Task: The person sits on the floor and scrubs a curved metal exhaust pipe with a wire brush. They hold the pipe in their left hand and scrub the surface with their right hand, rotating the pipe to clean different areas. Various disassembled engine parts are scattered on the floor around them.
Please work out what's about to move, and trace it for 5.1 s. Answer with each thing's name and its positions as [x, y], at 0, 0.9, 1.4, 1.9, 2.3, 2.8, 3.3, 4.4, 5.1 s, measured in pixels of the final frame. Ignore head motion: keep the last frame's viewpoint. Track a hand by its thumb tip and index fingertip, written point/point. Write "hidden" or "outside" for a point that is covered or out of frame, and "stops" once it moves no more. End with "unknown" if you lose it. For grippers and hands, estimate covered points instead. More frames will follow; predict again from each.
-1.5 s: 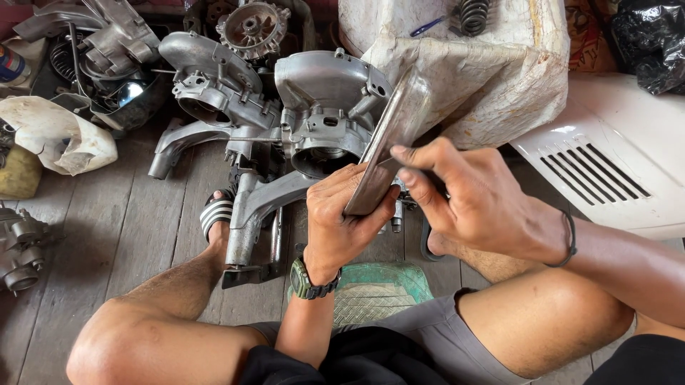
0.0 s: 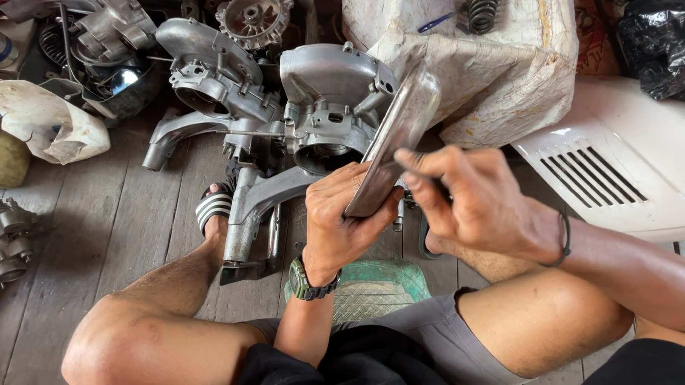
curved silver metal cover: [394, 141] [398, 144] [404, 147] [404, 146] [401, 145] [401, 147] [402, 149] [405, 150] [407, 153]
thin dark metal scraper blade: [428, 178] [440, 161] [439, 179] [433, 182] [440, 158] [434, 190] [429, 193] [449, 182] [436, 196]
left hand: [399, 188]/[391, 182] [401, 192]/[389, 195] [408, 196]/[399, 194] [408, 197]/[399, 193] [406, 194]/[396, 192] [405, 197]/[395, 195] [408, 198]/[395, 198] [408, 198]/[394, 204] [410, 204]/[403, 202]
right hand: [410, 182]/[415, 169] [427, 169]/[434, 159] [426, 179]/[430, 164] [421, 187]/[422, 169] [435, 166]/[443, 136] [419, 191]/[429, 170] [415, 198]/[427, 181] [435, 177]/[450, 168] [424, 200]/[431, 181]

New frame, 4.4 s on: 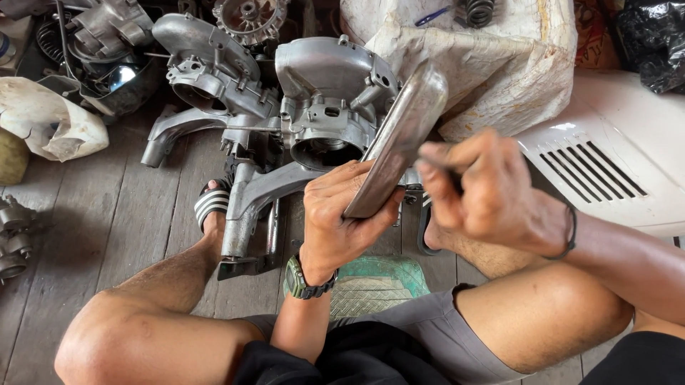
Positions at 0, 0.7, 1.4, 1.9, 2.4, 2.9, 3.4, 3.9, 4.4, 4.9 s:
curved silver metal cover: [397, 139] [399, 142] [399, 144] [400, 145] [400, 148] [397, 147] [392, 148] [391, 151] [398, 155] [393, 153]
thin dark metal scraper blade: [442, 171] [429, 186] [434, 186] [435, 185] [435, 198] [451, 172] [449, 170] [422, 195] [467, 165] [436, 201]
left hand: [400, 188]/[387, 194] [402, 193]/[395, 191] [401, 194]/[393, 192] [405, 197]/[401, 190] [404, 202]/[400, 196] [400, 199]/[395, 193] [393, 200]/[392, 194] [396, 203]/[391, 199] [401, 210]/[377, 218] [397, 207]/[395, 198]
right hand: [429, 167]/[443, 157] [417, 190]/[423, 171] [419, 186]/[437, 180] [428, 183]/[432, 181] [420, 209]/[415, 184] [416, 191]/[428, 186] [435, 167]/[450, 157] [404, 195]/[418, 192] [446, 169]/[470, 142] [415, 195]/[429, 188]

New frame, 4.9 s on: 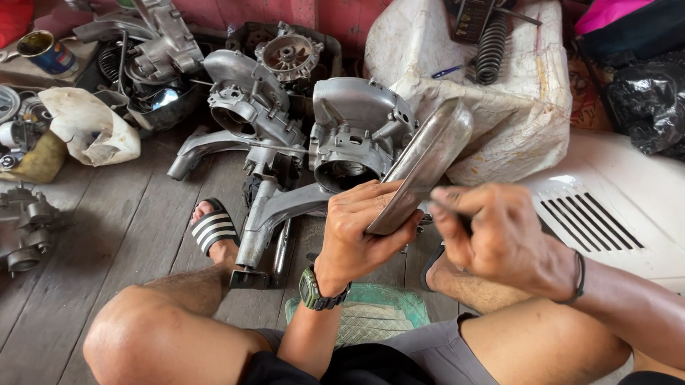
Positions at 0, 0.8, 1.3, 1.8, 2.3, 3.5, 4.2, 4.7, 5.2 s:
thin dark metal scraper blade: [453, 213] [449, 213] [463, 185] [424, 218] [459, 198] [473, 195] [486, 185] [488, 193] [491, 166]
left hand: [420, 213]/[421, 204] [417, 214]/[417, 207] [415, 210]/[414, 204] [410, 211]/[408, 208] [415, 210]/[404, 210] [417, 217]/[403, 219] stops
right hand: [435, 207]/[447, 202] [432, 208]/[443, 196] [456, 186]/[465, 172] [414, 215]/[417, 208] [445, 196]/[465, 196] [458, 197]/[475, 178] [473, 180]/[502, 170] [472, 196]/[486, 172] [480, 172]/[506, 150]

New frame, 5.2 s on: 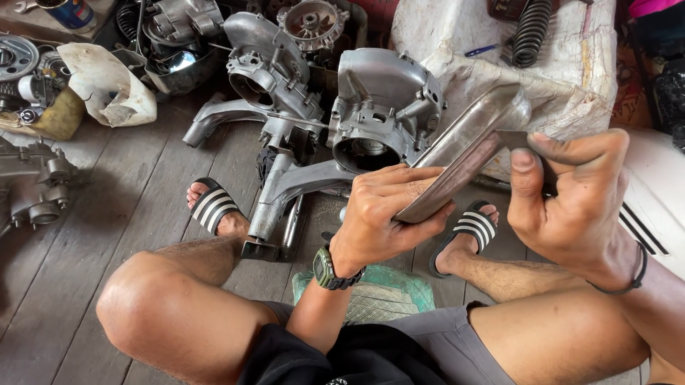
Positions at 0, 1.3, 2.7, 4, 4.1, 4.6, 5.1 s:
thin dark metal scraper blade: [532, 153] [492, 202] [504, 181] [481, 190] [495, 180] [496, 178] [492, 183]
right hand: [519, 159]/[551, 137] [474, 199]/[495, 186] [490, 179]/[512, 173] [465, 190]/[495, 188] [483, 181]/[505, 173] [480, 179]/[505, 171] [479, 179]/[501, 178]

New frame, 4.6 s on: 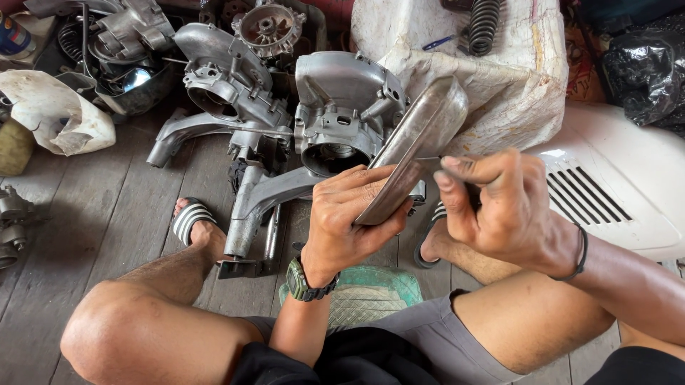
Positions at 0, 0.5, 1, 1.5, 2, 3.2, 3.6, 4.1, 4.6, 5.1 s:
thin dark metal scraper blade: [457, 176] [454, 181] [435, 206] [451, 192] [465, 170] [470, 163] [437, 202] [462, 181] [467, 171] [452, 184]
left hand: [411, 198]/[399, 198] [410, 200]/[397, 205] [407, 203]/[396, 200] [412, 201]/[391, 210] [415, 203]/[398, 203] [416, 202]/[403, 199] [411, 205]/[397, 208] [416, 206]/[403, 203] stops
right hand: [442, 178]/[464, 168] [441, 179]/[461, 176] [420, 206]/[434, 196] [436, 195]/[452, 178] [453, 172]/[465, 154] [452, 165]/[480, 158] [422, 205]/[442, 190] [444, 176]/[465, 179] [449, 167]/[473, 167] [436, 183]/[460, 180]

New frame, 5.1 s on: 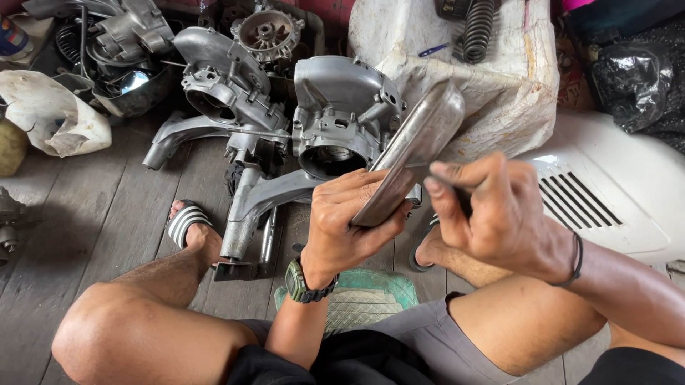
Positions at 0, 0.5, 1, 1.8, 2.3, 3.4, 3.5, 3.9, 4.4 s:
thin dark metal scraper blade: [446, 183] [446, 187] [463, 174] [456, 176] [444, 188] [441, 195] [437, 193] [434, 200] [433, 199]
right hand: [430, 183]/[454, 180] [431, 189]/[456, 181] [444, 172]/[471, 170] [439, 173]/[462, 166] [427, 192]/[451, 180] [427, 192]/[446, 193] [420, 192]/[442, 182] [422, 198]/[431, 187] [418, 198]/[427, 189]

